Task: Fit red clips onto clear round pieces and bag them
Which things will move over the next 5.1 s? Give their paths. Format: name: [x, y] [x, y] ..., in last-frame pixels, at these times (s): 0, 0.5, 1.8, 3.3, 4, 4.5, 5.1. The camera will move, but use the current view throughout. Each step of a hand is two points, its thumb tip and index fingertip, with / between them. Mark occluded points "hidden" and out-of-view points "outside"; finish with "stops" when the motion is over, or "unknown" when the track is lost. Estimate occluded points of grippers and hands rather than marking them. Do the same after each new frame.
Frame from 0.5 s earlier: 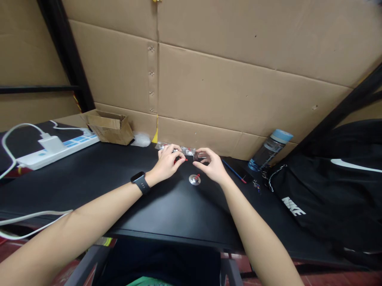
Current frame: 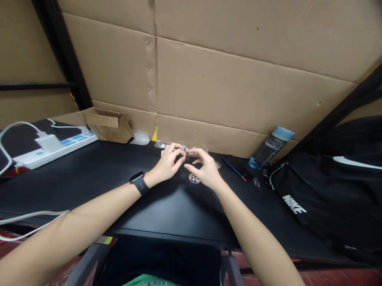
clear round piece: [194, 178] [194, 178] [194, 178] [189, 165] [189, 160] [191, 159] [197, 156]
left hand: [184, 157]/[185, 158] [184, 158]/[185, 158] [182, 158]/[184, 158] [183, 162]/[183, 163] [185, 159]/[185, 160] [179, 157]/[179, 154] [140, 144]/[139, 143]
right hand: [187, 166]/[188, 153] [186, 165]/[189, 155] [187, 163]/[188, 166] [193, 166]/[195, 168] [191, 160]/[190, 155] [189, 163]/[190, 152] [194, 159]/[195, 149]

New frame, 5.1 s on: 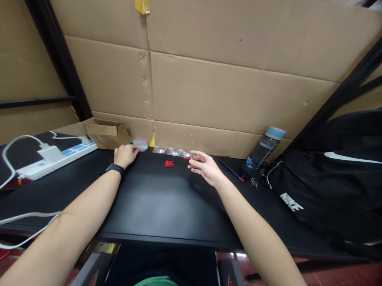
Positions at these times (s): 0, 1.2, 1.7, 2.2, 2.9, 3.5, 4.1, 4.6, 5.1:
clear round piece: [193, 159] [208, 151] [211, 169] [206, 180] [203, 177] hidden hidden hidden hidden
clear round piece: [192, 159] [206, 151] [209, 169] [205, 180] [202, 177] hidden hidden hidden hidden
red clip: [187, 159] [202, 155] [210, 168] [207, 180] hidden hidden hidden hidden hidden
small clear plastic bag: hidden [197, 188] [201, 183] [195, 176] [194, 174] [189, 168] [190, 171] [191, 169] [191, 163]
left hand: [139, 150]/[138, 150] [194, 204]/[203, 190] [196, 203]/[204, 190] [196, 200]/[205, 190] [195, 201]/[204, 189] [194, 200]/[200, 185] [180, 171]/[186, 172] [184, 169]/[184, 170] [183, 166]/[183, 164]
right hand: [190, 162]/[191, 152] [203, 156]/[203, 147] [209, 181]/[203, 168] [210, 194]/[206, 182] [208, 188]/[202, 179] [195, 177]/[196, 165] [195, 167]/[192, 162] [195, 172]/[197, 172] [197, 167]/[198, 159]

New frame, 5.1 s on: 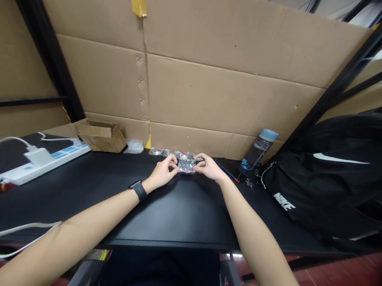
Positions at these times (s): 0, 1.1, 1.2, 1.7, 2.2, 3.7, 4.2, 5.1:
small clear plastic bag: [187, 165] [184, 169] [184, 171] [184, 170] [213, 156] [206, 158] stops
clear round piece: hidden hidden hidden hidden [210, 167] [209, 167] [209, 166] [194, 160]
left hand: [179, 168]/[179, 166] [179, 172]/[182, 171] [179, 172]/[182, 169] [180, 172]/[182, 163] [170, 165]/[174, 160] [170, 166]/[169, 168] [170, 164]/[170, 165] [176, 163]/[176, 164]
right hand: [193, 169]/[194, 161] [190, 171]/[189, 174] [190, 169]/[190, 173] [188, 175]/[190, 173] [217, 158]/[217, 160] [210, 171]/[205, 161] [209, 170]/[206, 163] [191, 166]/[190, 157]

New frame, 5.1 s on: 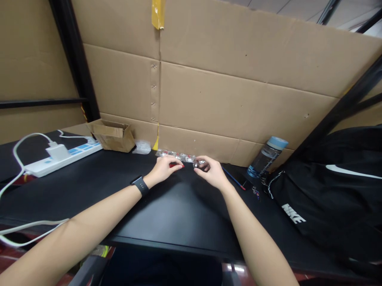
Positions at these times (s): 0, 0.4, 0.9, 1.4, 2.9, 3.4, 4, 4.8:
clear round piece: [200, 164] [188, 166] [188, 166] [186, 174] [189, 182] stops
red clip: [182, 166] [183, 167] [185, 167] [190, 171] [190, 180] stops
clear round piece: hidden [216, 173] [216, 173] [216, 173] [215, 169] [200, 168] [192, 163] [189, 164]
red clip: hidden hidden hidden hidden [175, 171] [180, 169] [187, 166] hidden
left hand: [182, 166]/[183, 167] [184, 168]/[185, 168] [184, 166]/[184, 166] [183, 164]/[187, 165] [174, 169]/[174, 171] [175, 161]/[175, 163] [185, 166]/[186, 167] [182, 167]/[187, 166]
right hand: [197, 170]/[196, 161] [186, 173]/[186, 162] [187, 167]/[187, 168] [190, 172]/[190, 174] [214, 173]/[213, 169] [198, 173]/[197, 167] [190, 171]/[191, 160] [185, 171]/[189, 162]

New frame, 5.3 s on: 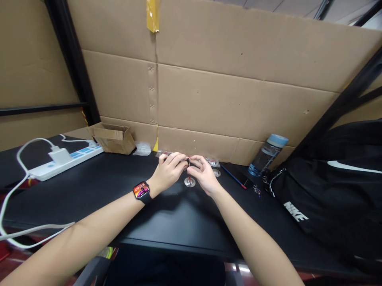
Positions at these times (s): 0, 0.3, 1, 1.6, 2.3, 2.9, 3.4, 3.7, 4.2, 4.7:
clear round piece: [190, 182] [190, 182] [190, 182] [190, 182] [190, 182] [190, 182] [189, 185] [191, 185] [192, 182] [187, 166]
clear round piece: [189, 162] [188, 163] [186, 167] [187, 163] [184, 171] [178, 172] [182, 185] [184, 186] [182, 179] [185, 165]
red clip: hidden hidden hidden [185, 169] [189, 173] [185, 173] [184, 182] [184, 181] hidden hidden
left hand: [183, 167]/[188, 165] [183, 166]/[186, 165] [185, 168]/[185, 170] [179, 170]/[183, 168] [188, 174]/[189, 171] [186, 175]/[186, 176] [186, 183]/[184, 184] [185, 184]/[184, 185] [184, 176]/[182, 179] [184, 163]/[184, 167]
right hand: [189, 170]/[192, 160] [188, 171]/[191, 161] [185, 174]/[190, 164] [185, 171]/[186, 170] [191, 173]/[190, 172] [188, 174]/[187, 174] [192, 185]/[189, 182] [191, 184]/[187, 184] [195, 178]/[193, 181] [191, 164]/[189, 166]

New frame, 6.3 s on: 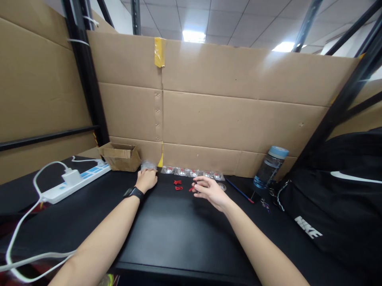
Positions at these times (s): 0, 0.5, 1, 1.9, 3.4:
clear round piece: [195, 186] [194, 186] [195, 184] [212, 189] [207, 198]
clear round piece: [193, 186] [193, 186] [194, 184] [211, 189] [206, 199]
red clip: [191, 190] [191, 190] [192, 189] [213, 188] [208, 195]
small clear plastic bag: [148, 167] [149, 164] [151, 154] [197, 192] [197, 191]
left hand: [154, 176]/[158, 172] [150, 169]/[153, 169] [156, 162]/[157, 162] [203, 219]/[210, 208] [200, 213]/[209, 212]
right hand: [196, 186]/[195, 180] [196, 186]/[194, 181] [197, 185]/[195, 179] [206, 200]/[206, 190] [208, 208]/[207, 199]

